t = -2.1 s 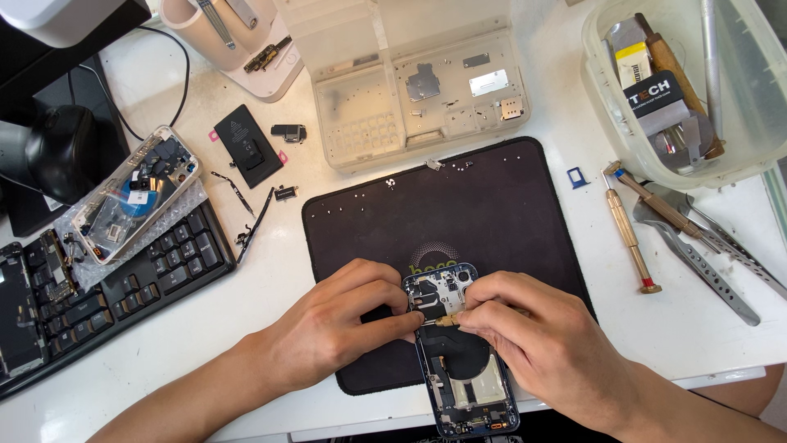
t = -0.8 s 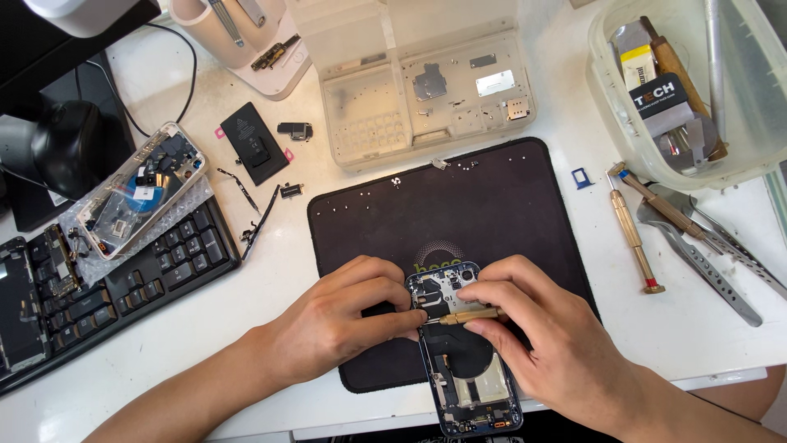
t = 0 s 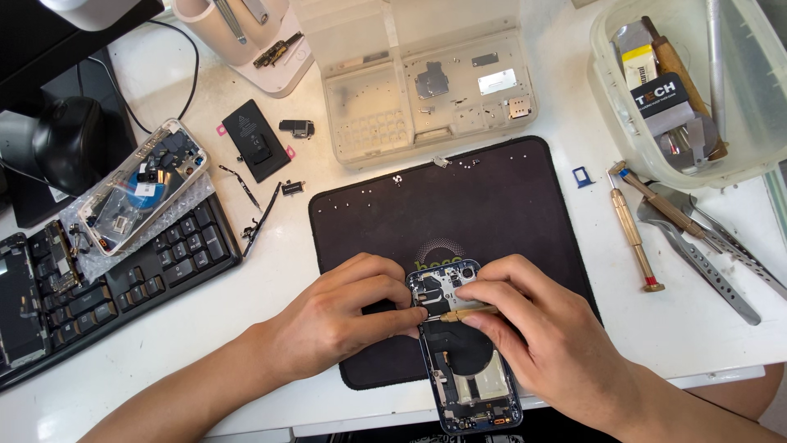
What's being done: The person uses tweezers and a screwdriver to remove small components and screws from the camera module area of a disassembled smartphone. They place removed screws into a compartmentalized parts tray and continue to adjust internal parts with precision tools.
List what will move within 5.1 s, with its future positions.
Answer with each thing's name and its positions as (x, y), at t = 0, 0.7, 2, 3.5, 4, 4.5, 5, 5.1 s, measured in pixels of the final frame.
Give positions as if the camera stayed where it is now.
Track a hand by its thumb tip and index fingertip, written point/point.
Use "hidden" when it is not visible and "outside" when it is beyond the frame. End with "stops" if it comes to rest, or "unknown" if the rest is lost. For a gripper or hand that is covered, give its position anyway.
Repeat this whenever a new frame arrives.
brass precision screwdriver: (477, 313) (478, 313) (484, 315) (496, 301) (497, 301) (497, 296) (498, 291) (486, 291)
left hand: (410, 337)/(423, 317) (407, 339)/(423, 318) (426, 350)/(418, 327) (330, 144)/(322, 136) (324, 134)/(322, 127) (306, 131)/(305, 128) (390, 326)/(383, 277) (407, 345)/(395, 285)
right hand: (466, 329)/(464, 294) (467, 330)/(462, 292) (479, 330)/(477, 288) (491, 312)/(488, 276) (490, 311)/(487, 274) (495, 309)/(491, 272) (495, 303)/(492, 270) (488, 302)/(486, 271)

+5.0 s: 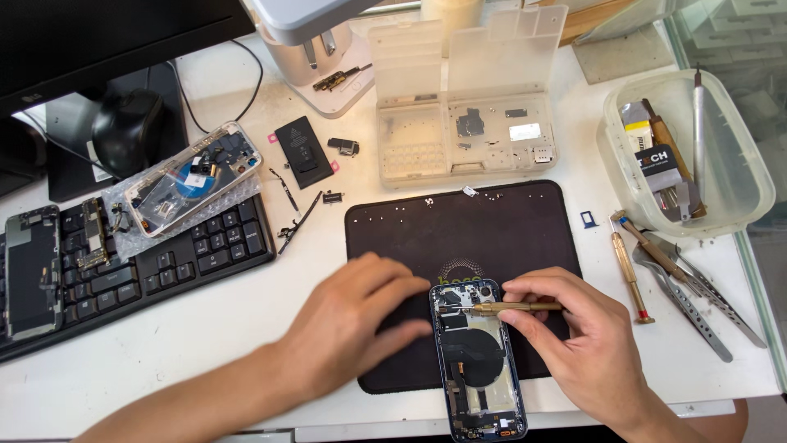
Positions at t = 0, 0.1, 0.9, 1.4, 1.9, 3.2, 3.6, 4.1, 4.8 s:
brass precision screwdriver: (512, 306) (501, 306) (495, 298) stops
left hand: (420, 326)/(420, 281) (431, 346)/(426, 291) (441, 349)/(434, 292) (442, 348)/(437, 299) stops
right hand: (508, 317)/(507, 288) (501, 316)/(502, 288) (489, 310)/(488, 284) (486, 306)/(484, 290) (484, 304)/(486, 287) (484, 308)/(485, 271) (478, 309)/(481, 269) (480, 313)/(481, 270) (478, 314)/(480, 280)

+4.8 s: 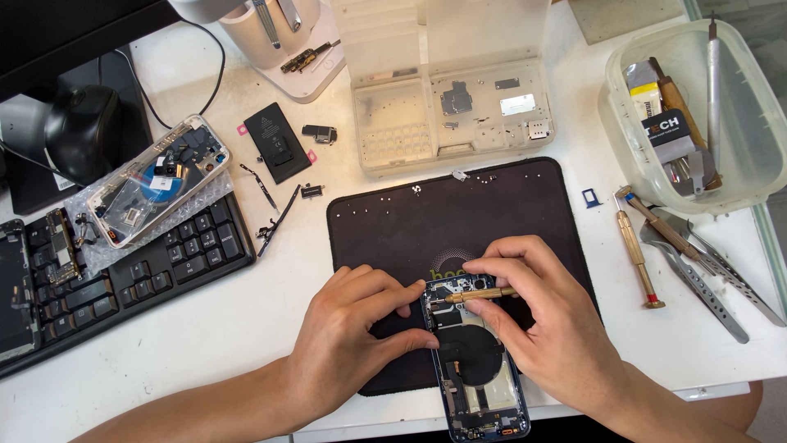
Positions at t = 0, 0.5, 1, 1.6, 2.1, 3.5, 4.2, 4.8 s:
brass precision screwdriver: (484, 294) (487, 295) (493, 294) (503, 290) (505, 286) (557, 287) (570, 314) (586, 269)
left hand: (432, 349)/(426, 296) (432, 347)/(428, 291) (436, 328)/(427, 292) (355, 224)/(342, 227) (348, 141)/(344, 130) (392, 343)/(404, 297) (395, 345)/(425, 328) (400, 357)/(422, 345)
right hand: (471, 307)/(471, 271) (489, 299)/(484, 269) (500, 300)/(493, 272) (504, 296)/(498, 266) (507, 291)/(502, 264) (563, 277)/(552, 257) (586, 315)/(586, 293) (586, 304)/(590, 297)

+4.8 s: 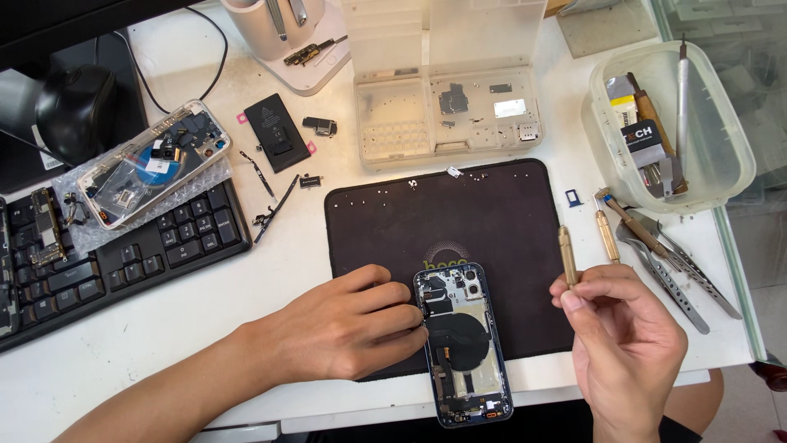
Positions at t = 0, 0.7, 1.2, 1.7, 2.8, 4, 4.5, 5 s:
blue smartphone housing: (462, 343) (465, 342) (464, 343) (464, 340) (465, 354) (463, 346) (477, 345) (434, 331)
brass precision screwdriver: (569, 266) (564, 257) (545, 263) (549, 267) (580, 269) (577, 258) stops
curved metal tweezers: (663, 278) (663, 278) (663, 278) (663, 278) (663, 278) (663, 278) (688, 282) (714, 334)
left hand: (400, 344)/(422, 333) (399, 340)/(420, 328) (400, 339)/(420, 327) (400, 334)/(420, 323) (418, 356)/(405, 338) (410, 354)/(425, 330) (438, 377)/(533, 344) (415, 369)/(448, 292)
right hand: (568, 298)/(573, 291) (552, 295)/(554, 279) (544, 293)/(547, 276) (542, 280)/(543, 263) (571, 313)/(574, 293) (600, 307)/(604, 294) (675, 289)/(694, 263) (704, 332)/(736, 324)

